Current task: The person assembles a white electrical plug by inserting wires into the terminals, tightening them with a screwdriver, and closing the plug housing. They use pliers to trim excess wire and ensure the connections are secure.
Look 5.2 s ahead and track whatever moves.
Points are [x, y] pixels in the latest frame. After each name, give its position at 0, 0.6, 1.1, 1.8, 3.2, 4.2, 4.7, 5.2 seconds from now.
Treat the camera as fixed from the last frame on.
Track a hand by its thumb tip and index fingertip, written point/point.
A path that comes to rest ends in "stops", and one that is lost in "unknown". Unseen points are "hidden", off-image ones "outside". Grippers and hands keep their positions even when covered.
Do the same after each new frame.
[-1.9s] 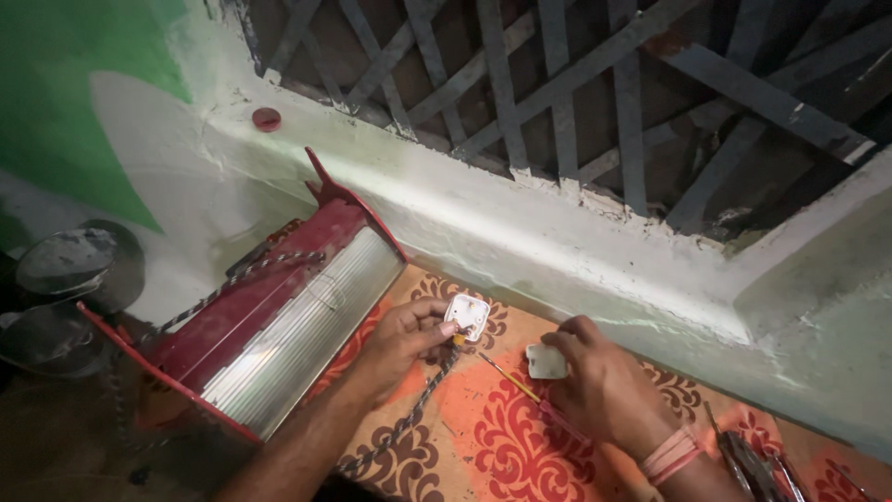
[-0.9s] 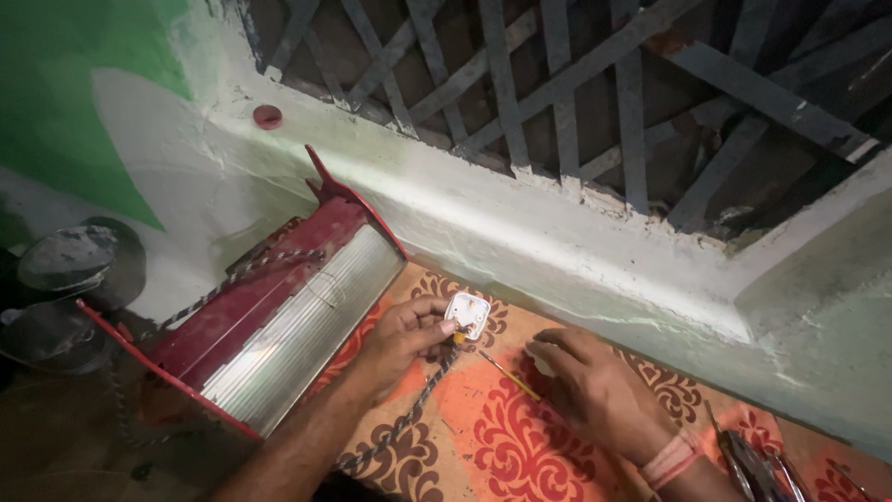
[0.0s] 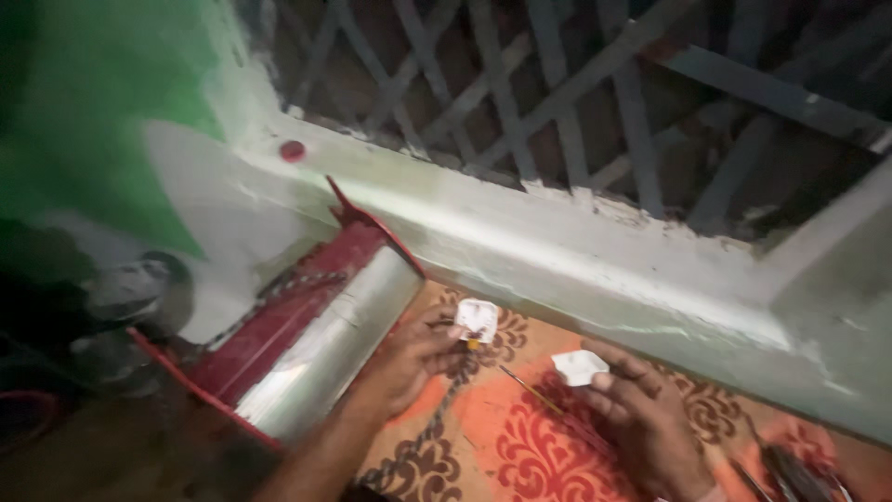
white plug base with braided cord: [477, 321] [481, 325] [482, 328] [474, 329] [486, 339] [509, 342] stops
white plug cover: [580, 367] [554, 347] [530, 345] [538, 349] [521, 340] stops
left hand: [455, 328]/[470, 316] [456, 329]/[472, 318] [461, 335]/[472, 322] [455, 335]/[467, 312] [478, 353]/[483, 314] [501, 351]/[502, 319] stops
right hand: [601, 377]/[585, 346] [575, 337]/[550, 328] [558, 354]/[530, 320] [566, 354]/[528, 331] [529, 362]/[530, 335] [532, 365]/[531, 344] stops

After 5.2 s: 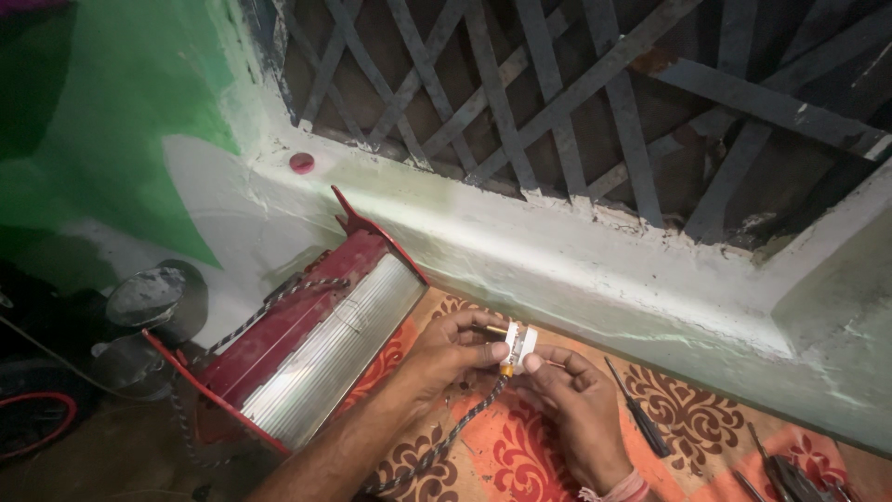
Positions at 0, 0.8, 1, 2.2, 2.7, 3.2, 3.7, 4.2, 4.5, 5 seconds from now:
white plug base with braided cord: [511, 343] [515, 345] [514, 347] [514, 350] [519, 356] [503, 362] [496, 363] [507, 359] [513, 361] [487, 347]
white plug cover: [527, 349] [524, 349] [524, 349] [523, 350] [529, 355] [518, 356] [510, 355] [515, 360] [521, 366] [522, 368]
left hand: [503, 348]/[504, 325] [509, 351]/[503, 324] [508, 356]/[503, 328] [511, 362]/[511, 330] [512, 370]/[519, 344] [506, 376]/[493, 345] [500, 375]/[488, 358] [507, 377]/[508, 342] [498, 377]/[483, 334] [483, 364]/[490, 326]
right hand: [533, 363]/[529, 351] [533, 366]/[528, 354] [532, 369]/[528, 353] [525, 373]/[524, 352] [523, 379]/[533, 337] [527, 376]/[524, 345] [525, 380]/[529, 343] [521, 378]/[525, 345] [533, 364]/[521, 348] [528, 368]/[519, 351]

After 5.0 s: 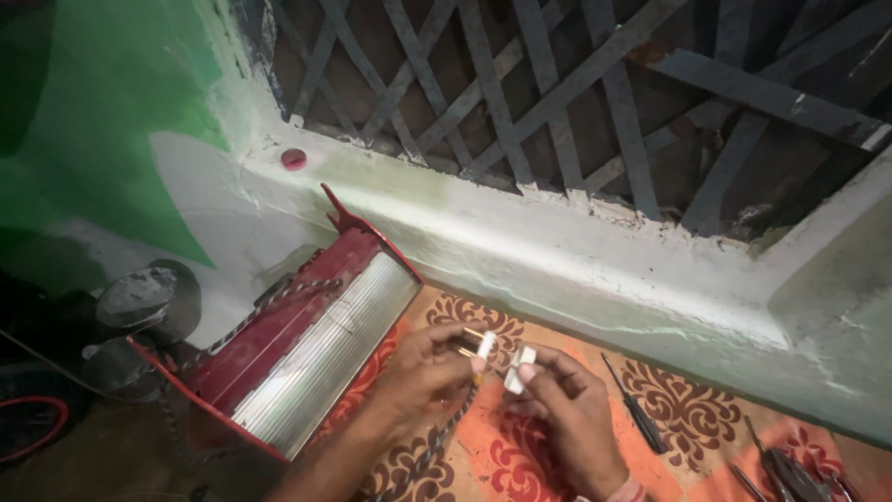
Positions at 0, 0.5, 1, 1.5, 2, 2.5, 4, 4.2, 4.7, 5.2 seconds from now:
white plug base with braided cord: [485, 349] [472, 343] [470, 338] [470, 333] [472, 338] [472, 332] [481, 345] stops
white plug cover: [520, 370] [524, 365] [525, 366] [502, 382] [490, 380] [522, 370] [483, 390] stops
left hand: [481, 366]/[487, 327] [456, 341]/[476, 315] [450, 339]/[471, 309] [453, 342]/[462, 312] [461, 353]/[464, 317] [453, 338]/[462, 311] [468, 376]/[456, 370] [469, 376]/[457, 364] [471, 373]/[462, 361] [474, 371]/[462, 364]
right hand: [526, 369]/[517, 352] [552, 368]/[521, 343] [552, 378]/[520, 336] [478, 386]/[484, 377] [473, 368]/[487, 363] [534, 329]/[510, 334] [498, 354]/[496, 331] stops

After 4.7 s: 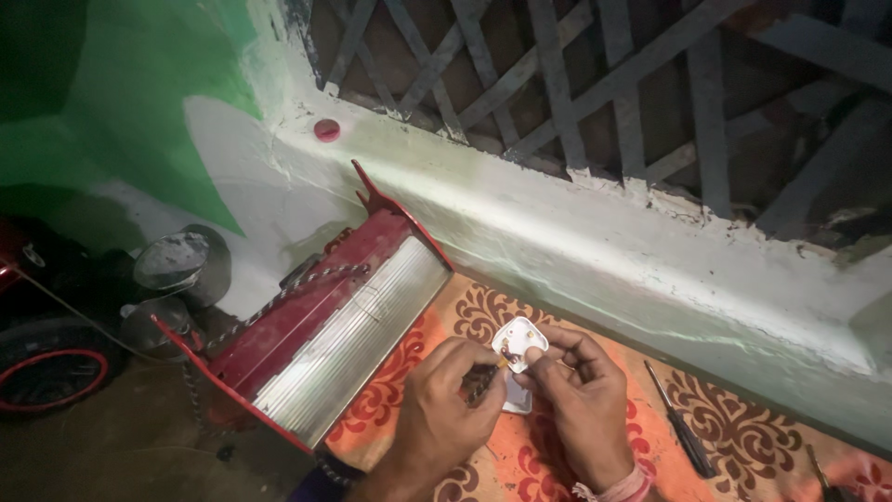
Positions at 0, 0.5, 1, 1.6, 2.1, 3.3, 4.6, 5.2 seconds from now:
left hand: [502, 375]/[492, 361] [505, 371]/[491, 362] [505, 363]/[487, 341] [507, 364]/[490, 339] [507, 373]/[495, 360] [505, 368]/[496, 356] stops

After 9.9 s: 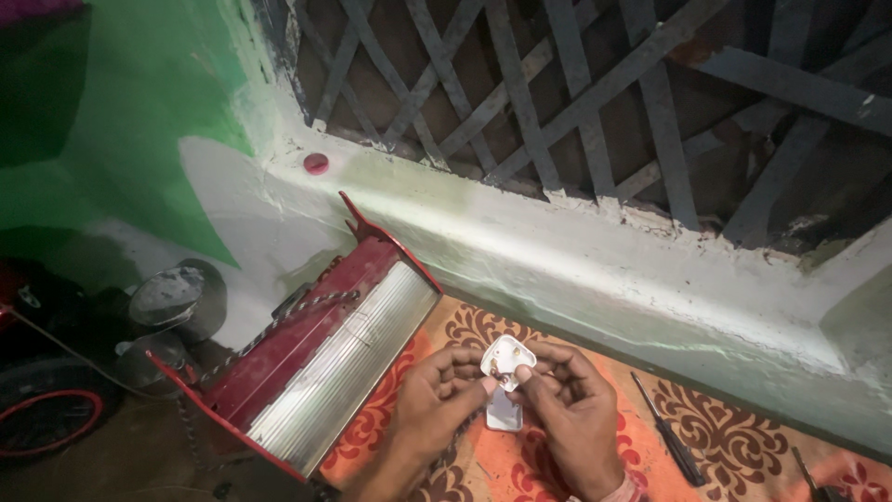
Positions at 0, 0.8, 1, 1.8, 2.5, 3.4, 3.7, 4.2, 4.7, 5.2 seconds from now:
white plug base with braided cord: [507, 360] [507, 353] [511, 363] [509, 356] [489, 347] [483, 346] stops
white plug cover: [503, 411] [503, 411] [503, 411] [503, 411] [503, 411] [503, 411] [503, 411] [503, 411] [503, 411] [523, 390]
left hand: [492, 384]/[491, 358] [477, 348]/[493, 349] [494, 371]/[500, 358] [488, 356]/[499, 348] [467, 345]/[493, 326] [466, 350]/[489, 323] [468, 352]/[487, 331] [467, 350]/[487, 329] [464, 354]/[485, 329] [459, 352]/[482, 326]
right hand: [528, 372]/[526, 349] [553, 360]/[548, 341] [535, 363]/[529, 344] [515, 387]/[525, 339] [501, 380]/[504, 337] [497, 396]/[495, 374] [491, 401]/[492, 378] [493, 399]/[495, 372] [533, 430]/[520, 367] [531, 419]/[521, 362]

